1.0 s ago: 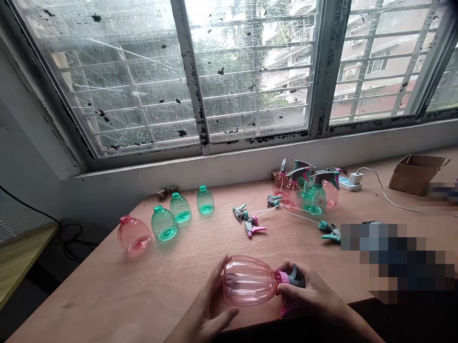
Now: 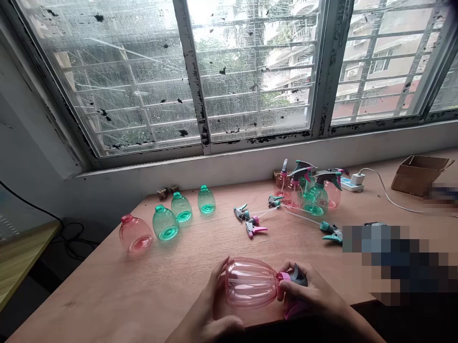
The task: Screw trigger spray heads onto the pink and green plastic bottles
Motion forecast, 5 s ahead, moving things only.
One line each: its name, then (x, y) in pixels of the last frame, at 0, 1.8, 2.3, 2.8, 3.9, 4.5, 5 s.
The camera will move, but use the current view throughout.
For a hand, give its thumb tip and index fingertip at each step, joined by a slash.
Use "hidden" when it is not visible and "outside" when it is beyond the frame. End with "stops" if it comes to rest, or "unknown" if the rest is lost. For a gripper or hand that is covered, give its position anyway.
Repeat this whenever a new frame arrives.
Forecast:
pink spray bottle with trigger head: (255, 283) (238, 311) (235, 310) (231, 308) hidden hidden (345, 205)
left hand: (239, 321)/(227, 257) (221, 292)/(221, 272) (219, 327)/(215, 272) (218, 321)/(211, 272) (252, 324)/(237, 269) outside/(262, 285) (260, 338)/(265, 297)

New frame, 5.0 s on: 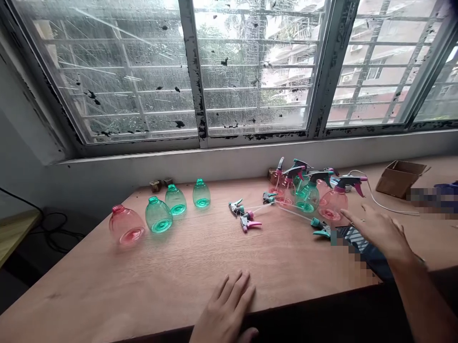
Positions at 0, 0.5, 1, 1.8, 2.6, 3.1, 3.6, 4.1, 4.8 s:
green plastic bottle: (158, 215) (158, 215) (157, 207) (209, 266) (210, 259) (220, 264) (240, 259) (245, 268) (247, 277)
teal and grey trigger spray head: (323, 229) (323, 229) (296, 237) (296, 244) (297, 250) (289, 260) (284, 264) (289, 271) (291, 276)
left hand: (250, 326)/(257, 288) (255, 342)/(260, 296) (183, 201)/(168, 188) (219, 271)/(192, 244) (209, 268)/(196, 250) (214, 271)/(202, 245) (237, 269)/(224, 238) (241, 288)/(218, 240) (244, 305)/(225, 247)
right hand: (343, 208)/(356, 210) (296, 235)/(298, 223) (301, 234)/(301, 223) (290, 241)/(288, 233) (296, 245)/(292, 237) (287, 257)/(278, 248) (271, 263)/(268, 252) (275, 270)/(271, 260) (276, 281)/(276, 274)

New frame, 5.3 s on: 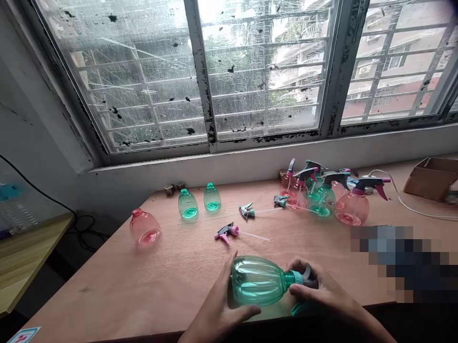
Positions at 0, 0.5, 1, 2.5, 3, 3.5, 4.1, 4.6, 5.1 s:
left hand: (257, 311)/(235, 249) (253, 306)/(236, 251) (254, 315)/(239, 253) (254, 320)/(235, 252) (253, 316)/(235, 253) (252, 319)/(236, 254) (253, 317)/(237, 253) (252, 318)/(236, 253) (251, 310)/(236, 252)

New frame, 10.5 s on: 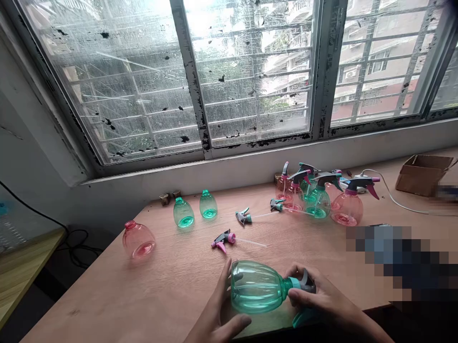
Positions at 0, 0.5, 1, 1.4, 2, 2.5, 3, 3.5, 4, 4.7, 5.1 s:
left hand: (245, 316)/(230, 260) (244, 314)/(232, 260) (244, 313)/(232, 259) (242, 318)/(232, 261) (242, 312)/(232, 260) (240, 309)/(234, 261) (236, 301)/(233, 263) (238, 302)/(235, 261) (242, 309)/(234, 261) (245, 315)/(234, 263) (244, 316)/(235, 262)

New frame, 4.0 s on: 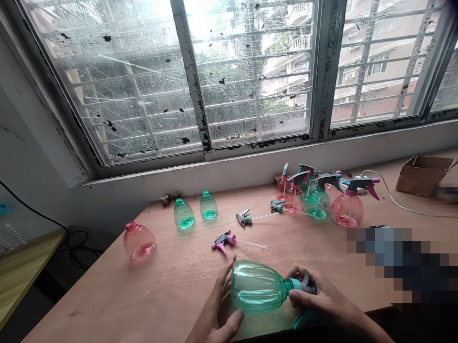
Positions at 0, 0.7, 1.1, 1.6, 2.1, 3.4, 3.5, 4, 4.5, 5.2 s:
left hand: (243, 310)/(235, 262) (246, 317)/(235, 264) (245, 317)/(235, 263) (240, 314)/(234, 266) (244, 313)/(234, 262) (240, 318)/(232, 269) (239, 319)/(230, 262) (241, 316)/(235, 265) (249, 334)/(236, 268) (250, 329)/(235, 267)

